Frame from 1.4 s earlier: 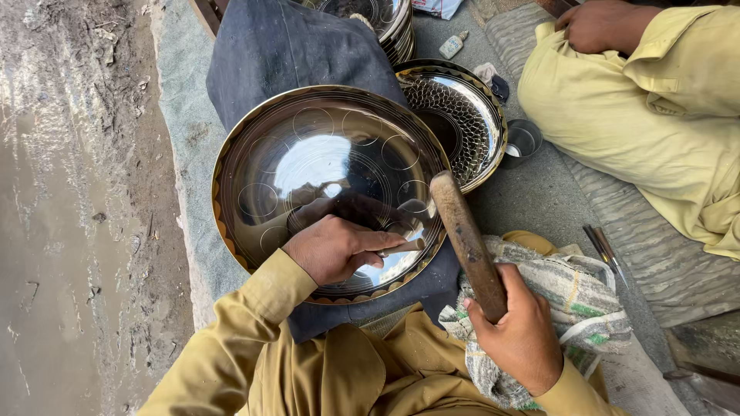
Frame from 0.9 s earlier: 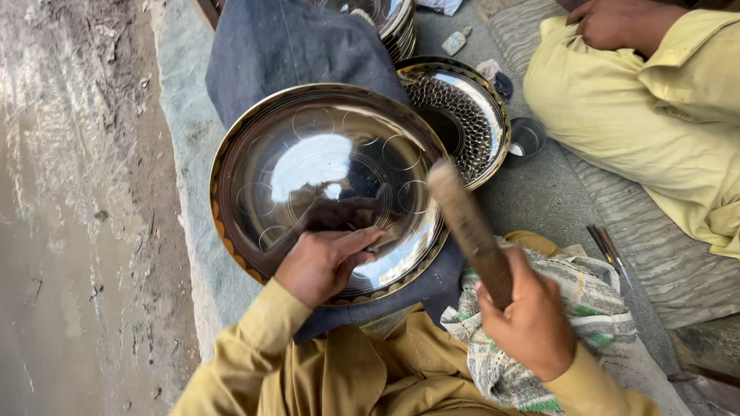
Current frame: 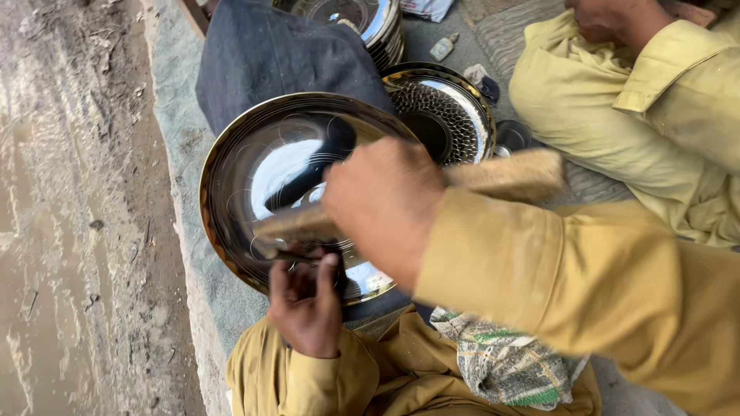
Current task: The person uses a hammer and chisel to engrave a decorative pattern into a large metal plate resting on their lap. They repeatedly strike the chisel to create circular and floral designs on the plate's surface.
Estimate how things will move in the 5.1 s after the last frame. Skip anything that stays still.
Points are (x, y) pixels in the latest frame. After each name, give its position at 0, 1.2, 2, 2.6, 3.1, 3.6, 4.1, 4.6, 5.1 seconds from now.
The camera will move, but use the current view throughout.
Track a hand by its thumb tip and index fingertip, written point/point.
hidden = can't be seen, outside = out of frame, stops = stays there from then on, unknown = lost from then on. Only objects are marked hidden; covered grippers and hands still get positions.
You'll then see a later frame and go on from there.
wooden mallet stick: (410, 199) (439, 180) (476, 243) (469, 289) (457, 285) (455, 229) (377, 182) (423, 204) (445, 285)
small metal chisel: (295, 257) (339, 239) (378, 236) (409, 275) (407, 266) (330, 242) (324, 247) (348, 243) (388, 264)
left hand: (328, 260)/(299, 253) (361, 249)/(340, 237) (382, 257)/(377, 223) (388, 279)/(424, 264) (388, 273)/(418, 256) (356, 252)/(339, 240) (355, 248)/(335, 252) (362, 266)/(354, 226) (365, 269)/(402, 250)
right hand: (348, 206)/(345, 184) (466, 195)/(456, 167) (512, 279)/(508, 243) (455, 316)/(473, 309) (462, 329)/(477, 306) (468, 278)/(487, 254) (400, 178)/(385, 156) (475, 247)/(464, 196) (469, 328)/(478, 284)

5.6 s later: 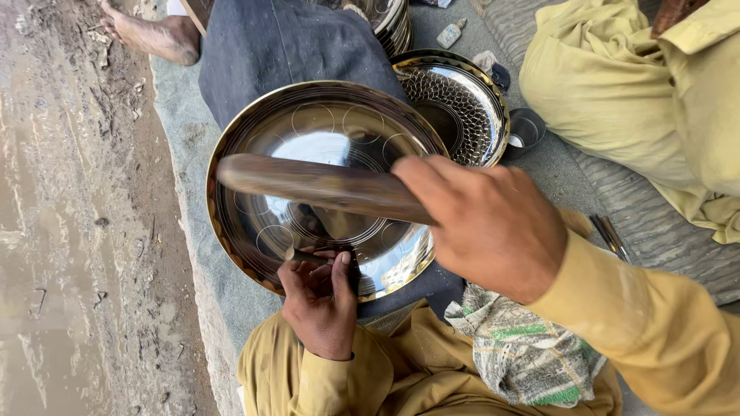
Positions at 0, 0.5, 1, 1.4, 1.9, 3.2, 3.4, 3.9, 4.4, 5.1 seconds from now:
wooden mallet stick: (393, 196) (416, 197) (441, 190) (482, 202) (484, 221) (463, 210) (456, 212) (456, 210) (454, 226) (460, 219)
small metal chisel: (310, 258) (273, 279) (367, 212) (391, 214) (397, 221) (356, 241) (363, 236) (383, 233) (381, 239) (392, 243)
left hand: (342, 256)/(314, 253) (311, 269)/(273, 251) (379, 241)/(369, 194) (381, 239)/(389, 205) (388, 241)/(396, 212) (367, 253)/(355, 223) (373, 252)/(363, 219) (379, 260)/(383, 222) (380, 263)/(382, 228) (381, 272)/(390, 238)
right hand: (439, 214)/(409, 171) (437, 197)/(419, 167) (431, 249)/(450, 236) (515, 247)/(518, 198) (503, 262)/(513, 238) (485, 220)/(449, 187) (482, 230)/(457, 196) (492, 258)/(488, 222) (490, 270)/(486, 237) (479, 276)/(485, 240)

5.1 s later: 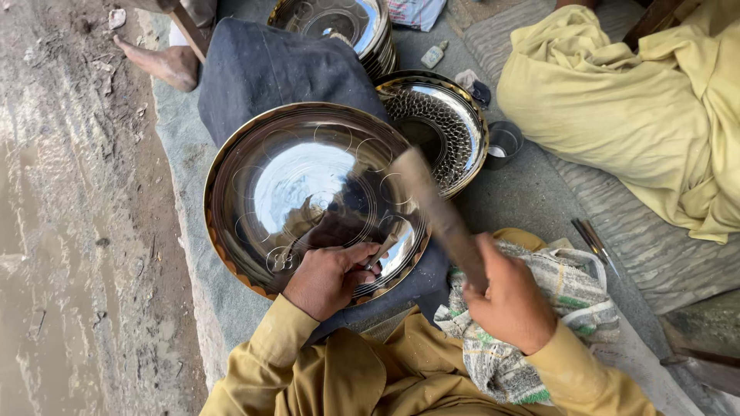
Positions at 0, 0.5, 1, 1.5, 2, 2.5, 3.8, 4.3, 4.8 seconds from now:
wooden mallet stick: (447, 225) (443, 194) (415, 162) (411, 213) (431, 209) (428, 232) (444, 192) (508, 257) (452, 247)
small metal chisel: (383, 248) (162, 281) (252, 296) (328, 239) (379, 243) (348, 249) (355, 232) (402, 253) (377, 239)
large shiny gold-rimmed plate: (319, 205) (318, 206) (317, 216) (316, 220) (320, 209) (320, 209) (328, 206) (323, 200) (323, 200)
left hand: (372, 276)/(381, 243) (210, 287)/(171, 261) (278, 314)/(252, 283) (347, 265)/(332, 229) (375, 268)/(381, 234) (365, 263)/(353, 247) (359, 262)/(357, 222) (378, 269)/(405, 244) (366, 257)/(373, 228)
right hand: (466, 280)/(472, 245) (438, 252)/(454, 235) (422, 217)/(427, 185) (404, 277)/(426, 247) (447, 269)/(453, 231) (482, 253)/(448, 214) (431, 245)/(454, 220) (479, 304)/(513, 274) (488, 286)/(482, 255)

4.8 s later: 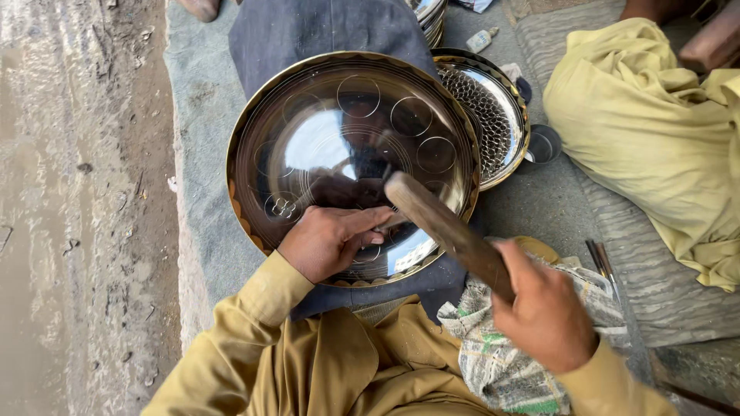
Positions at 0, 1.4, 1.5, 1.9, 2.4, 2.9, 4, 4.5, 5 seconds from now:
wooden mallet stick: (462, 243) (481, 168) (431, 170) (450, 199) (483, 251) (493, 248) (444, 196) (446, 189) (439, 185)
small metal chisel: (390, 222) (324, 227) (319, 228) (346, 212) (400, 228) (396, 238) (315, 236) (333, 223) (350, 210)
left hand: (375, 238)/(388, 210) (349, 226)/(325, 226) (351, 226)/(328, 228) (365, 226)/(357, 213) (383, 241)/(402, 215) (365, 249)/(400, 227) (346, 242)/(325, 237) (348, 240)/(324, 232) (364, 238)/(357, 215)
right hand: (493, 287)/(493, 255) (430, 199)/(426, 168) (399, 177)/(401, 150) (495, 230)/(479, 190) (477, 285)/(493, 271) (483, 287)/(507, 261) (420, 203)/(414, 186) (422, 202)/(408, 177) (485, 209)/(470, 178)

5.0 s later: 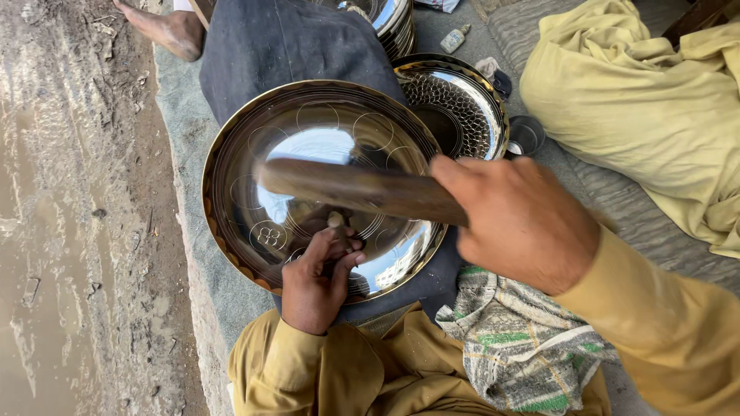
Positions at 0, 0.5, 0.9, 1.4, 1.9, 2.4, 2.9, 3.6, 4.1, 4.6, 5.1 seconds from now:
wooden mallet stick: (416, 198) (469, 247) (437, 280) (493, 264) (515, 235) (412, 214) (382, 205) (389, 130) (431, 190) (475, 233) (457, 271)
small metal chisel: (340, 230) (385, 246) (397, 274) (398, 253) (384, 238) (318, 237) (278, 263) (325, 248) (333, 238) (375, 234) (406, 248)
left hand: (357, 255)/(347, 234) (376, 266)/(385, 239) (370, 270)/(406, 260) (369, 264)/(401, 246) (356, 255)/(381, 226) (336, 250)/(321, 236) (316, 257)/(295, 248) (354, 252)/(336, 246) (361, 249)/(345, 244) (382, 250)/(382, 218) (384, 265)/(416, 246)
right hand: (466, 216)/(445, 187) (472, 292)/(492, 270) (442, 320)/(459, 295) (462, 302)/(488, 292) (471, 281)/(499, 274) (450, 230)/(425, 197) (368, 198)/(359, 170) (427, 178)/(434, 128) (449, 192)/(424, 170) (516, 268)/(510, 230) (466, 316)/(482, 296)

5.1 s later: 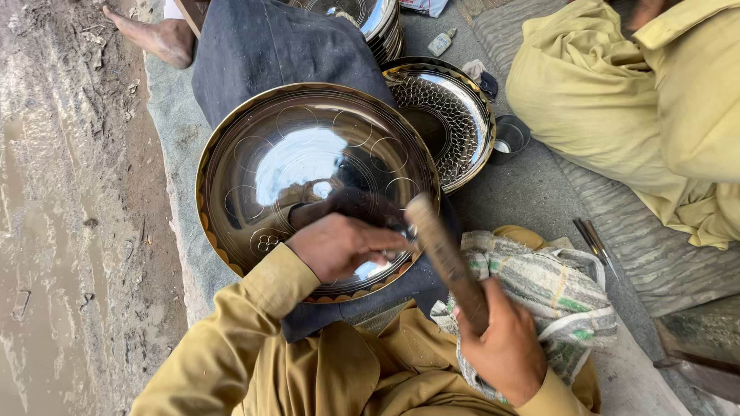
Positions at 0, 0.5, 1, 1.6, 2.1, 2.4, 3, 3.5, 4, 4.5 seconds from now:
wooden mallet stick: (450, 268) (448, 268) (433, 181) (482, 194) (480, 247) (434, 138) (463, 183) (462, 204) (466, 164) (461, 176)
small metal chisel: (399, 246) (400, 252) (319, 234) (343, 233) (396, 232) (302, 197) (372, 201) (378, 207) (379, 207) (333, 229)
large shiny gold-rimmed plate: (318, 192) (318, 192) (318, 192) (318, 192) (318, 192) (327, 176) (315, 197) stops
left hand: (377, 264)/(408, 244) (378, 260)/(407, 243) (348, 238)/(324, 232) (362, 239)/(348, 219) (380, 248)/(398, 221) (331, 220)/(310, 183) (375, 226)/(378, 188) (373, 228)/(376, 194) (370, 229)/(376, 197) (357, 245)/(334, 218)
right hand: (459, 312)/(475, 292) (460, 313)/(479, 286) (452, 233)/(464, 204) (469, 198)/(451, 173) (494, 289)/(499, 254) (442, 210)/(455, 175) (488, 229)/(495, 187) (501, 232)/(494, 197) (497, 223)/(505, 189) (489, 222)/(494, 178)

